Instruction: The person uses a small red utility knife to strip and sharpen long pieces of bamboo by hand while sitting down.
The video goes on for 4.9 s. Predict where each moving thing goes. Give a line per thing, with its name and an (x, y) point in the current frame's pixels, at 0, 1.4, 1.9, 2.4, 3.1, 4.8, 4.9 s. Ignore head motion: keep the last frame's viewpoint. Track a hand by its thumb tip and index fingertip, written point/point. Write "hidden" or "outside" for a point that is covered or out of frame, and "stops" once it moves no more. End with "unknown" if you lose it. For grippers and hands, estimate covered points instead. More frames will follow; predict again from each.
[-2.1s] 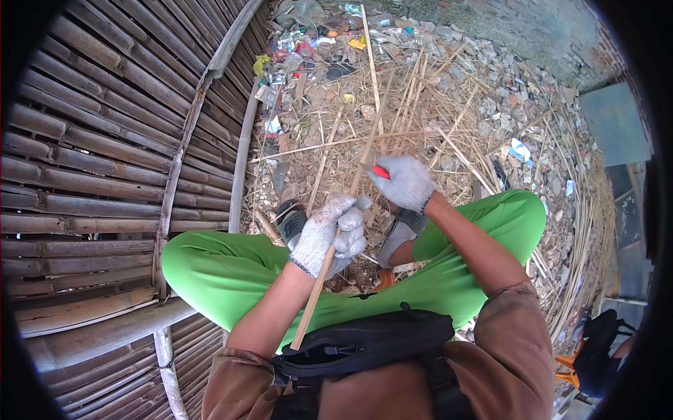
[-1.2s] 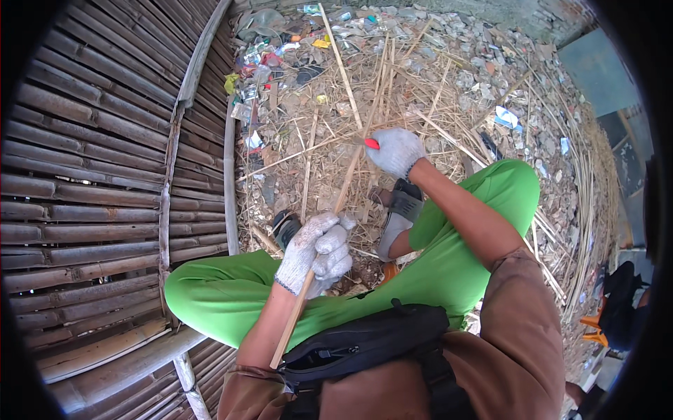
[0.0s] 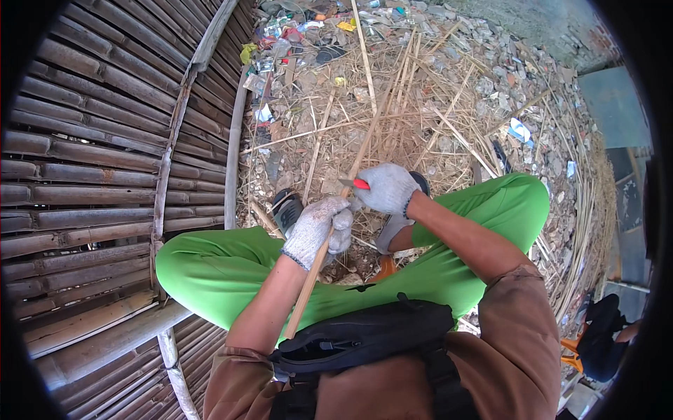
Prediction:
long thin bamboo strip: (345, 190) (327, 155) (290, 174) (292, 159) (298, 163) (313, 151) (313, 152)
small red utility knife: (360, 184) (361, 134) (332, 167) (388, 135) (329, 172) (335, 164) (336, 165)
left hand: (341, 201)/(355, 206) (322, 188)/(315, 161) (178, 238)/(235, 234) (170, 228)/(221, 235) (172, 220)/(216, 225) (182, 216)/(231, 227) (183, 215)/(231, 226)
right hand: (358, 189)/(367, 188) (355, 143)/(369, 145) (330, 174)/(341, 172) (382, 135)/(390, 143) (327, 180)/(336, 183) (335, 173)/(341, 176) (335, 173)/(341, 176)

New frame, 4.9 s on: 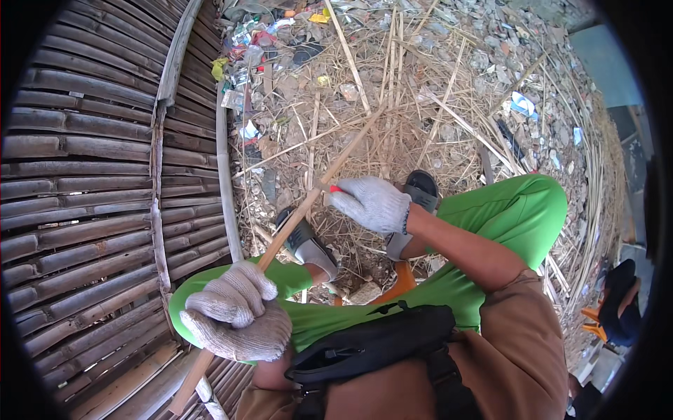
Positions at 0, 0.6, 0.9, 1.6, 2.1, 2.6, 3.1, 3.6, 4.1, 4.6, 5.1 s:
long thin bamboo strip: (301, 210) (298, 212) (281, 227) (290, 252) (291, 245) (292, 244) (290, 241) (292, 240) (293, 245) (294, 249) (291, 239)
small red utility knife: (333, 189) (382, 151) (379, 137) (323, 211) (314, 223) (316, 213) (312, 215) (314, 206) (320, 200) (327, 195) (399, 152)
left hand: (179, 315)/(230, 318) (182, 315)/(231, 318) (188, 313)/(209, 288) (239, 350)/(269, 321) (247, 360)/(271, 327) (233, 354)/(262, 327) (222, 336)/(253, 321) (222, 328)/(253, 321) (227, 334)/(258, 324) (227, 331)/(257, 323) (201, 333)/(235, 324)
right hand: (333, 201)/(341, 198) (378, 152)/(390, 160) (376, 145)/(380, 148) (322, 221)/(332, 216) (317, 232)/(326, 226) (316, 222)/(326, 220) (311, 234)/(320, 228) (314, 226)/(322, 222) (319, 217)/(326, 213) (325, 208)/(335, 208) (389, 149)/(397, 153)

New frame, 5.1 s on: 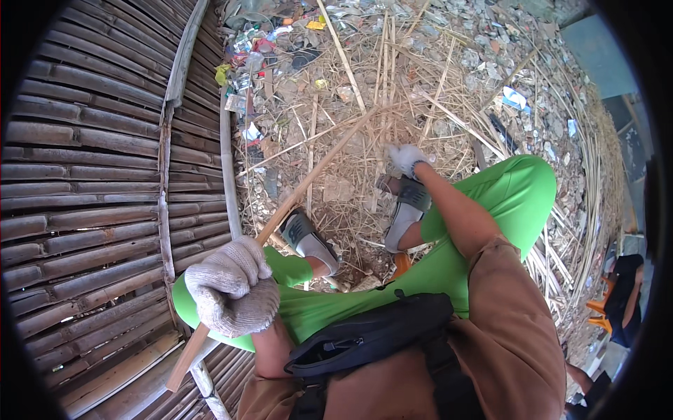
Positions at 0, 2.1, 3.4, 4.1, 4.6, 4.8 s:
long thin bamboo strip: (286, 206) (297, 217) (283, 200) (284, 203) (319, 267) (311, 284)
small red utility knife: (391, 148) (334, 175) (328, 154) (318, 157) (366, 187) (367, 195)
left hand: (200, 293)/(232, 288) (279, 337)/(284, 314) (187, 296)/(224, 285) (219, 270)/(226, 228) outside outside
right hand: (382, 144)/(390, 149) (334, 180)/(343, 185) (321, 160)/(324, 141) (309, 171)/(312, 159) (354, 209)/(352, 196) (360, 214)/(354, 201)

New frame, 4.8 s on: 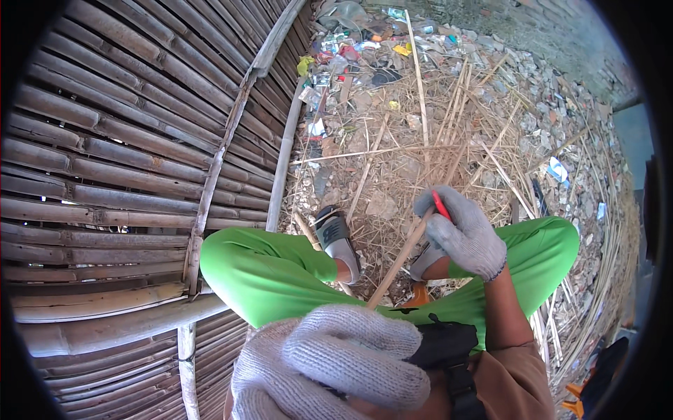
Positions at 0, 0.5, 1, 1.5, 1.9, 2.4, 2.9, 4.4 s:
long thin bamboo strip: (406, 250) (345, 201) (361, 198) (360, 199) (365, 200) (362, 200) (369, 198) (348, 191)
small red utility knife: (440, 206) (381, 170) (396, 157) (378, 199) (364, 203) (367, 201) (377, 193) (363, 186)
left hand: outside (234, 255)/(246, 199) (265, 235)/(295, 206) (261, 236)/(298, 206) (270, 244)/(308, 216) (263, 236)/(300, 210) (274, 236)/(310, 209) (254, 204)/(276, 189)
right hand: (431, 219)/(424, 209) (371, 183)/(377, 174) (391, 166)/(396, 161) (376, 205)/(384, 208) (367, 212)/(369, 214) (365, 213)/(369, 213) (373, 201)/(378, 204) (360, 190)/(367, 200)

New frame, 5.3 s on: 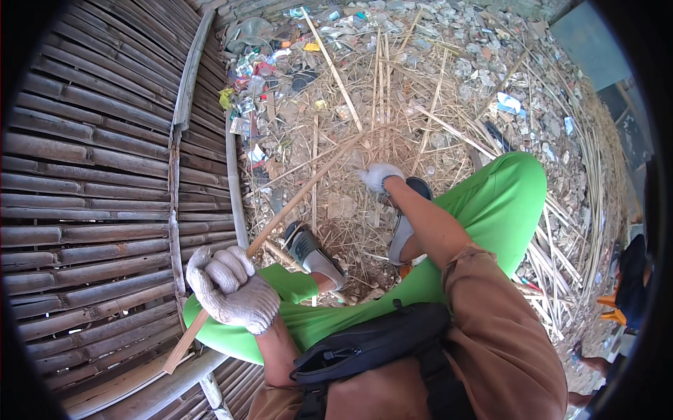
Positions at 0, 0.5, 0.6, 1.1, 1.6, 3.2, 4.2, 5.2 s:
long thin bamboo strip: (285, 210) (284, 218) (290, 219) (310, 231) (289, 227) (286, 218) (288, 217) (296, 209)
small red utility knife: (363, 171) (342, 154) (340, 152) (341, 173) (325, 197) (353, 158) (328, 204) (346, 180)
left hand: (192, 272)/(203, 249) (253, 261)/(241, 227) (286, 271)/(268, 225) (223, 287)/(271, 252) (199, 282)/(231, 257) (213, 288)/(252, 262) (217, 289)/(255, 261) (221, 288)/(256, 260)
right hand: (359, 171)/(369, 175) (338, 155)/(345, 162) (335, 155)/(343, 163) (338, 178)/(346, 179) (319, 207)/(334, 209) (353, 163)/(362, 164) (326, 213)/(332, 210) (341, 188)/(346, 186)

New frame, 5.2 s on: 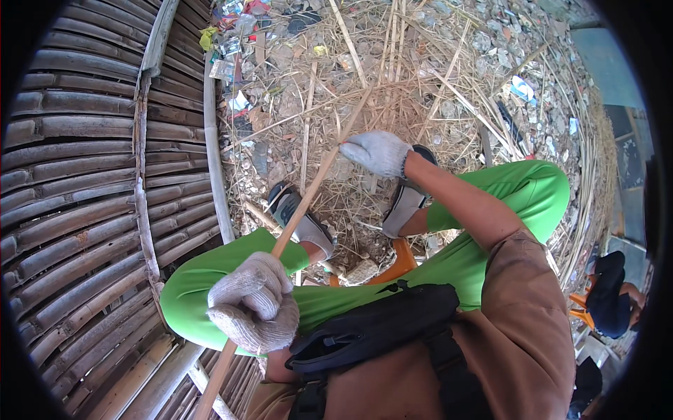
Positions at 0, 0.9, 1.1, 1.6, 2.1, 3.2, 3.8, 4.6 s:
long thin bamboo strip: (307, 199) (309, 165) (307, 166) (329, 223) (335, 235) (328, 211) (323, 213) (330, 209)
small red utility knife: (345, 143) (375, 128) (372, 130) (347, 161) (347, 178) (337, 210) (333, 205) (338, 198)
left hand: (209, 318)/(254, 278) (176, 328)/(239, 308) (192, 334)/(253, 307) (328, 364)/(333, 306) (347, 359)/(347, 307) (349, 349)/(340, 319) (340, 354)/(332, 314) (332, 362)/(340, 316)
right hand: (340, 153)/(343, 149) (367, 133)/(377, 141) (370, 130)/(378, 135) (346, 168)/(358, 170) (346, 191)/(362, 192) (343, 220)/(346, 212) (335, 214)/(339, 207) (339, 206)/(339, 199)

